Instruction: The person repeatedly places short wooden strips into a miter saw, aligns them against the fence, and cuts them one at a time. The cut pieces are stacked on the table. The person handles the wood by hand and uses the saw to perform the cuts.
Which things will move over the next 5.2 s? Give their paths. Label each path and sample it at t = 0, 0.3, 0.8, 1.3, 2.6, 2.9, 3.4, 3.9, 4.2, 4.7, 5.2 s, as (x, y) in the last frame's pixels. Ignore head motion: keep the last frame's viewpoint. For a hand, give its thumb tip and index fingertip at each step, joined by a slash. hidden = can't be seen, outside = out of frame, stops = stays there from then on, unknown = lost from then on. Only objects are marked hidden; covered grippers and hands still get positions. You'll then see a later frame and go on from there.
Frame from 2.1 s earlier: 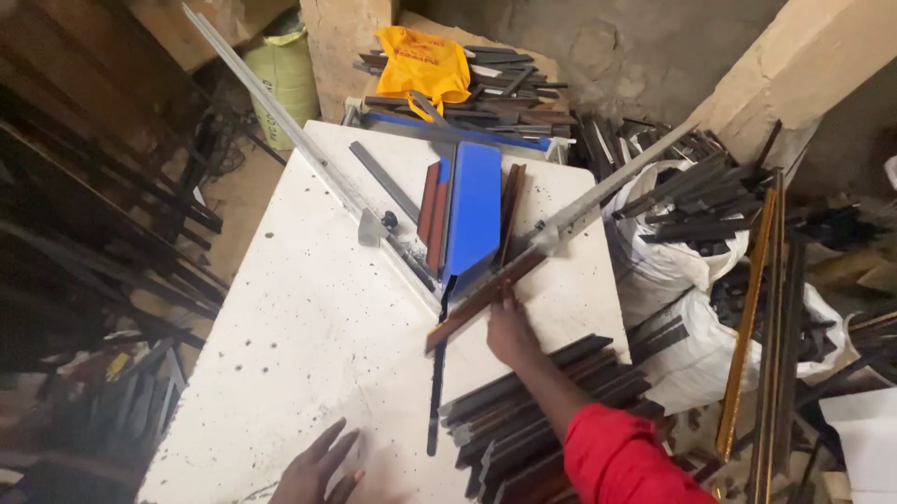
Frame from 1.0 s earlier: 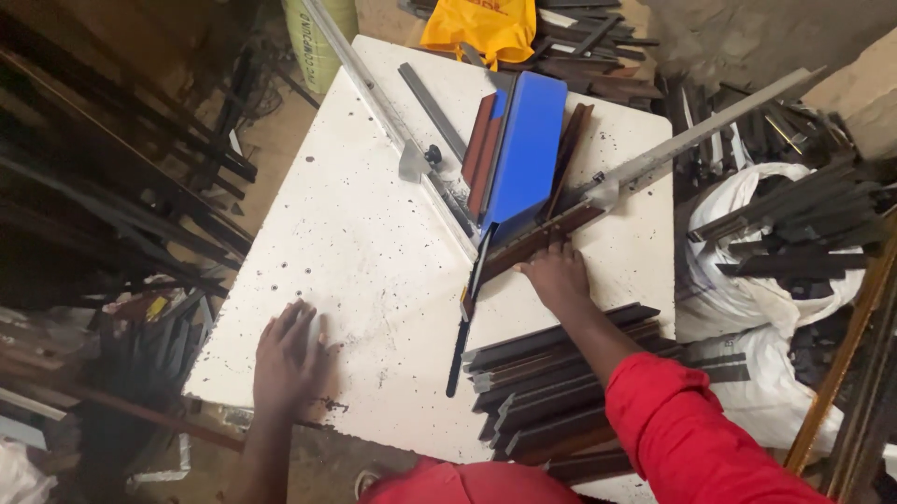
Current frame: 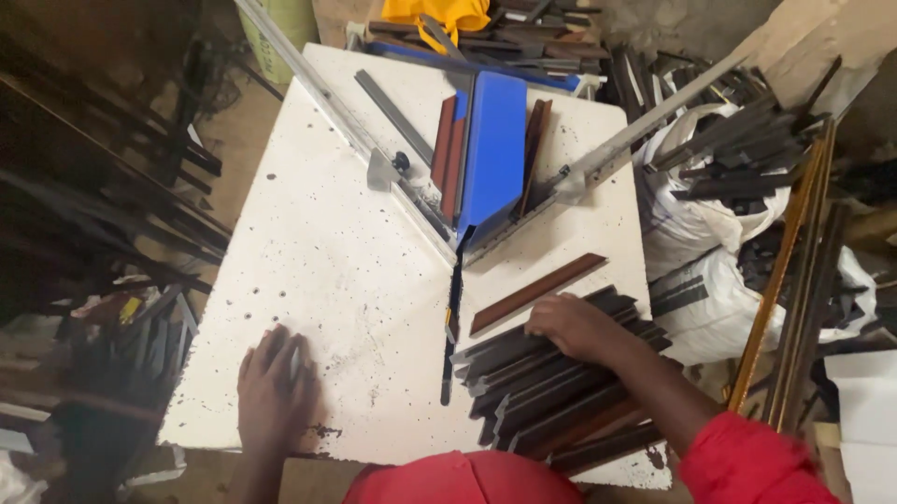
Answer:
grey-brown wooden strip: hidden (537, 322) (539, 323) (544, 315) (512, 243) (513, 241) (522, 256) (543, 298) stops
brown wooden strip with gold edge: hidden hidden hidden hidden (538, 319) (538, 319) (538, 319) (538, 319) (541, 322) (522, 255) (505, 253)
left hand: (308, 365)/(297, 338) (309, 363)/(299, 338) (305, 366)/(297, 342) (449, 329)/(460, 303) (324, 345)/(317, 334) (325, 345)/(319, 332) (326, 353)/(318, 342) stops
right hand: (540, 337)/(534, 333) (543, 368)/(531, 344) (532, 331)/(522, 316) (545, 321)/(539, 304) (502, 274)/(512, 250) (501, 270)/(517, 266) (497, 265)/(521, 255) (536, 300)/(530, 277) (553, 330)/(543, 315) (522, 250)/(530, 246) (497, 280)/(504, 255)

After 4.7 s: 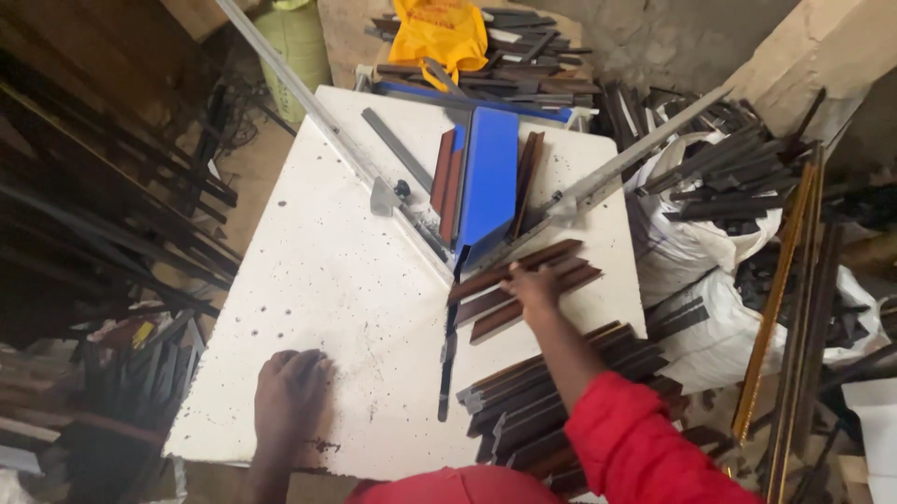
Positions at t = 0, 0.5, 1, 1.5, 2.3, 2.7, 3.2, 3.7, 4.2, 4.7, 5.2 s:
brown wooden strip with gold edge: (514, 270) (498, 267) (502, 263) (509, 260) (543, 306) stops
grey-brown wooden strip: hidden hidden hidden hidden (543, 367) (531, 333) (541, 271) (498, 276) (509, 276) (507, 262) (514, 251)
small wooden offcut: (448, 350) (448, 350) (448, 350) (448, 350) (448, 350) (448, 350) (448, 350) (448, 359) (402, 351) (360, 344) (326, 349)
small wooden offcut: hidden hidden hidden (445, 333) (445, 333) (445, 333) (416, 369) hidden hidden hidden hidden
left hand: (326, 362)/(317, 354) (322, 359)/(316, 352) (321, 360)/(314, 352) (322, 364)/(315, 355) (320, 367)/(312, 359) (430, 342)/(426, 336) (417, 379)/(403, 381) (460, 407)/(463, 396) (428, 402)/(438, 376) (374, 472)/(372, 442) (337, 357)/(324, 333)
right hand: (514, 265)/(523, 261) (491, 294)/(497, 270) (490, 288)/(504, 266) (490, 287)/(507, 264) (532, 363)/(528, 356) (534, 341)/(526, 336) (564, 251)/(563, 257) (512, 275)/(508, 267) (518, 293)/(518, 290) (494, 286)/(518, 271) (493, 279)/(519, 271)

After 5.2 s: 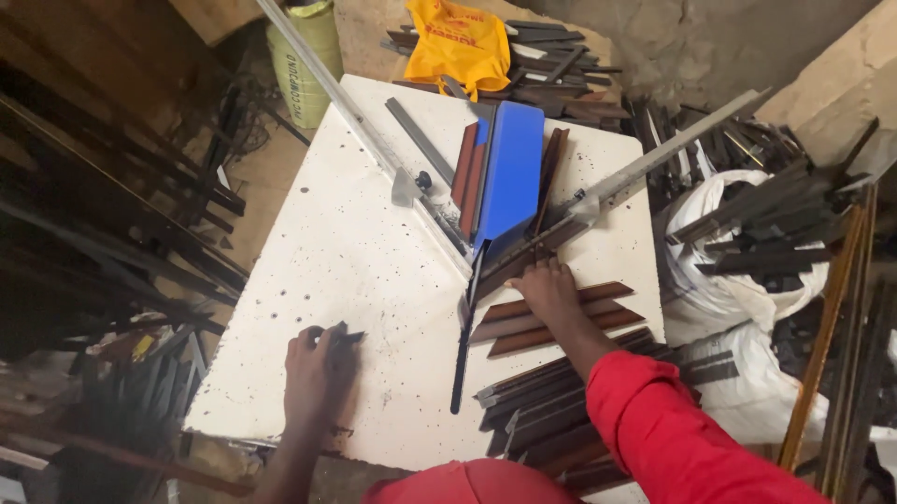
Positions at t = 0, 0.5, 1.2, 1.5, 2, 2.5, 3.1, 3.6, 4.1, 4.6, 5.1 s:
grey-brown wooden strip: (531, 256) (548, 288) (559, 303) stops
brown wooden strip with gold edge: hidden (548, 354) (545, 322) (593, 270) (523, 278) (522, 269) (528, 266) (538, 262) (571, 308) (582, 323) (582, 323)
small wooden offcut: (464, 311) (464, 311) (464, 311) (472, 336) (405, 359) (405, 348) (397, 356) (393, 369) (397, 359) (405, 372) hidden
left hand: (351, 349)/(341, 325) (352, 354)/(339, 331) (437, 350)/(432, 327) (461, 349)/(461, 325) (389, 373)/(383, 359) (385, 368)/(379, 352) (386, 369)/(379, 356) (386, 371)/(379, 356) (386, 372)/(378, 358) (382, 400)/(396, 380) (557, 414)/(576, 377)
right hand: (508, 283)/(534, 277) (524, 308)/(532, 281) (554, 343)/(553, 322) (602, 246)/(621, 232) (519, 281)/(533, 271) (520, 285)/(527, 275) (511, 289)/(536, 279) (531, 282)/(540, 278) (575, 323)/(556, 302) (462, 345)/(451, 334) (593, 361)/(547, 361)

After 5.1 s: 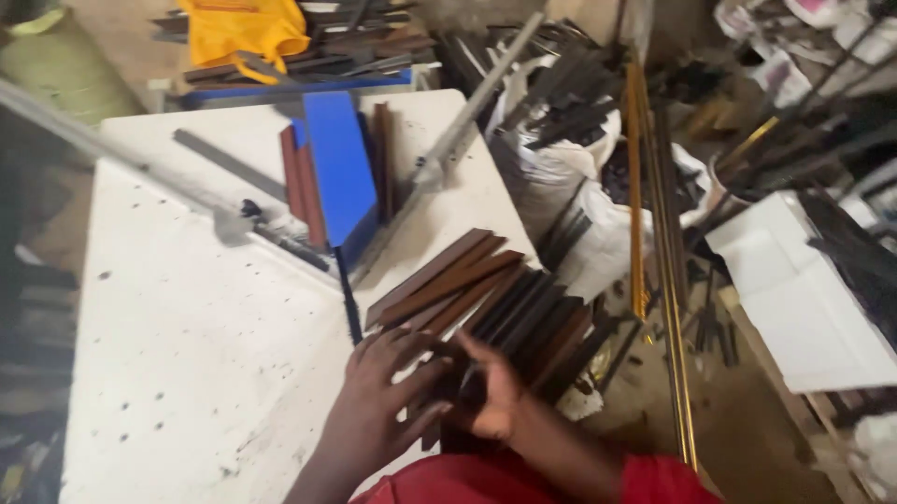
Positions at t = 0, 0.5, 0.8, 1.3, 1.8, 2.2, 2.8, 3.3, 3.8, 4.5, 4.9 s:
brown wooden strip with gold edge: hidden (572, 379) (577, 390) (492, 260) (411, 265) (394, 260) (402, 252) (424, 255) (443, 283) stops
grey-brown wooden strip: hidden hidden hidden hidden hidden hidden hidden hidden hidden (449, 225) (412, 254)
left hand: (443, 403)/(444, 362) (371, 393)/(366, 363) (410, 366)/(411, 344) (438, 351)/(445, 321) (349, 438)/(353, 406) (272, 457)/(267, 436) (240, 455)/(219, 437) (243, 454)/(220, 439) (235, 449)/(218, 438) (372, 357)/(369, 332) (305, 410)/(295, 392)
right hand: (463, 333)/(423, 353) (630, 291)/(645, 292) (620, 331)/(614, 333) (489, 249)/(477, 247) (404, 290)/(406, 258) (407, 278)/(403, 253) (391, 277)/(402, 243) (423, 259)/(411, 253) (467, 294)/(445, 284) (450, 202)/(460, 194) (402, 247)/(416, 236)

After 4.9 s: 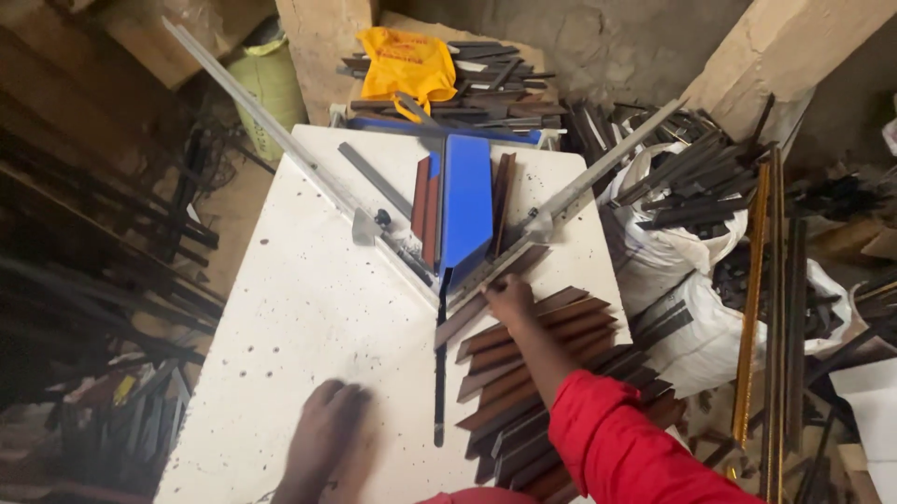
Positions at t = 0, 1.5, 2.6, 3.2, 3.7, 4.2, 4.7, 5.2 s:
grey-brown wooden strip: (491, 294) (492, 281) (526, 333) stops
grey-brown wooden strip: hidden hidden (540, 407) (528, 263) (489, 282) (482, 290) (480, 293) (485, 285)
left hand: (365, 411)/(361, 392) (323, 429)/(315, 410) (328, 423)/(322, 404) (425, 393)/(430, 386) (344, 422)/(345, 399) (348, 414)/(343, 394) (340, 417)/(335, 398) (338, 426)/(334, 411)
right hand: (484, 285)/(500, 278) (478, 314)/(497, 305) (548, 415)/(536, 397) (545, 290)/(537, 279) (492, 280)/(509, 267) (486, 309)/(484, 298) (480, 309)/(485, 291) (471, 307)/(493, 305)

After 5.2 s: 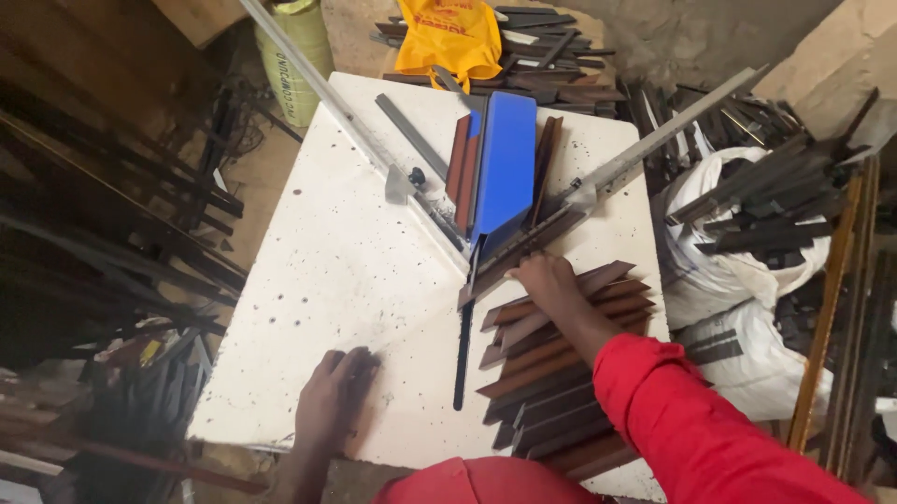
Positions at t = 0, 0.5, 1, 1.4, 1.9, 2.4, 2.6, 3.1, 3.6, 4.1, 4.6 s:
grey-brown wooden strip: (523, 255) (538, 270) (542, 284) stops
brown wooden strip with gold edge: hidden hidden (561, 379) (558, 374) (560, 311) (524, 268) (498, 282) (504, 270) (520, 256) (523, 257) (533, 260)
right hand: (507, 275)/(530, 275) (517, 284)/(524, 274) (545, 375)/(537, 365) (480, 400)/(488, 385) (535, 313)/(535, 296) (610, 229)/(605, 233) (580, 238)/(593, 232) (509, 275)/(516, 254) (522, 271)/(537, 260) (514, 273)/(537, 272) (542, 265)/(544, 266)

